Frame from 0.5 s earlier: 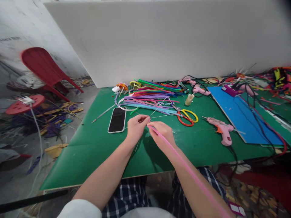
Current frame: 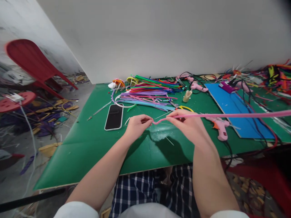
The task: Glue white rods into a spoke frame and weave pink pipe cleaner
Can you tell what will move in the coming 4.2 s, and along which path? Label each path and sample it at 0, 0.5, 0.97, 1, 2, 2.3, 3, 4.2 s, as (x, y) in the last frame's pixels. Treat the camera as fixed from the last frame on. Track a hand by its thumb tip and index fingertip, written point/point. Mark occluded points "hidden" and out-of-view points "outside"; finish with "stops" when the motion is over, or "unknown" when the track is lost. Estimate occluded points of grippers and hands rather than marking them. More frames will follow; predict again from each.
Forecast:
pink pipe cleaner: (205, 116) (199, 110) (183, 111) (181, 112) (196, 129) (194, 140) (196, 140) (200, 119)
white rod spoke frame: (152, 122) (158, 130) (151, 123) (151, 122) (151, 118) (149, 117) (151, 116) (157, 112)
left hand: (153, 121)/(154, 121) (159, 127)/(159, 127) (151, 120)/(149, 120) (150, 120)/(149, 120) (151, 117)/(150, 117) (150, 115)/(149, 115) (150, 116)/(151, 114) (148, 118)/(152, 109)
right hand: (167, 118)/(166, 120) (174, 114)/(175, 116) (164, 114)/(165, 116) (164, 113)/(164, 115) (154, 118)/(154, 119) (153, 120)/(152, 119) (153, 117)/(154, 116) (161, 112)/(160, 113)

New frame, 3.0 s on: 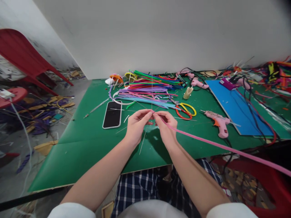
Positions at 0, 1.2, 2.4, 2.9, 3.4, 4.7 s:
pink pipe cleaner: (200, 139) (205, 117) (211, 106) (201, 99) (201, 98) (176, 93)
white rod spoke frame: (152, 113) (159, 109) (159, 120) (157, 125) (156, 123) (158, 127)
left hand: (152, 113)/(152, 111) (150, 116)/(153, 106) (154, 125)/(159, 113) (159, 126)/(160, 120) (159, 123)/(157, 121) (160, 127)/(158, 127)
right hand: (155, 114)/(155, 114) (163, 109)/(162, 110) (161, 118)/(160, 118) (157, 122)/(156, 123) (158, 120)/(157, 120) (163, 125)/(161, 127)

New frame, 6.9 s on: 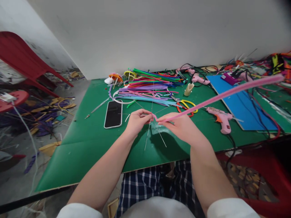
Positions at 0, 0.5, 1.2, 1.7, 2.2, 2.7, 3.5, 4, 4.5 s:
pink pipe cleaner: (202, 105) (194, 104) (168, 84) (169, 97) (175, 103) (157, 101) (194, 110) (202, 134) (204, 128)
white rod spoke frame: (151, 116) (152, 118) (162, 131) (166, 129) (162, 123) (164, 125) (157, 115) (156, 115) (153, 113)
left hand: (155, 115)/(152, 115) (155, 119)/(153, 117) (165, 131)/(163, 130) (167, 129)/(166, 128) (164, 123)/(161, 122) (164, 124)/(162, 123) (158, 115)/(156, 115) (158, 114)/(155, 114) (155, 112)/(153, 111)
right hand: (161, 122)/(155, 122) (152, 117)/(149, 117) (164, 109)/(167, 109) (164, 101)/(166, 104) (165, 106)/(168, 111) (161, 112)/(155, 110) (162, 111)/(162, 112) (158, 114)/(158, 113) (158, 114)/(155, 111)

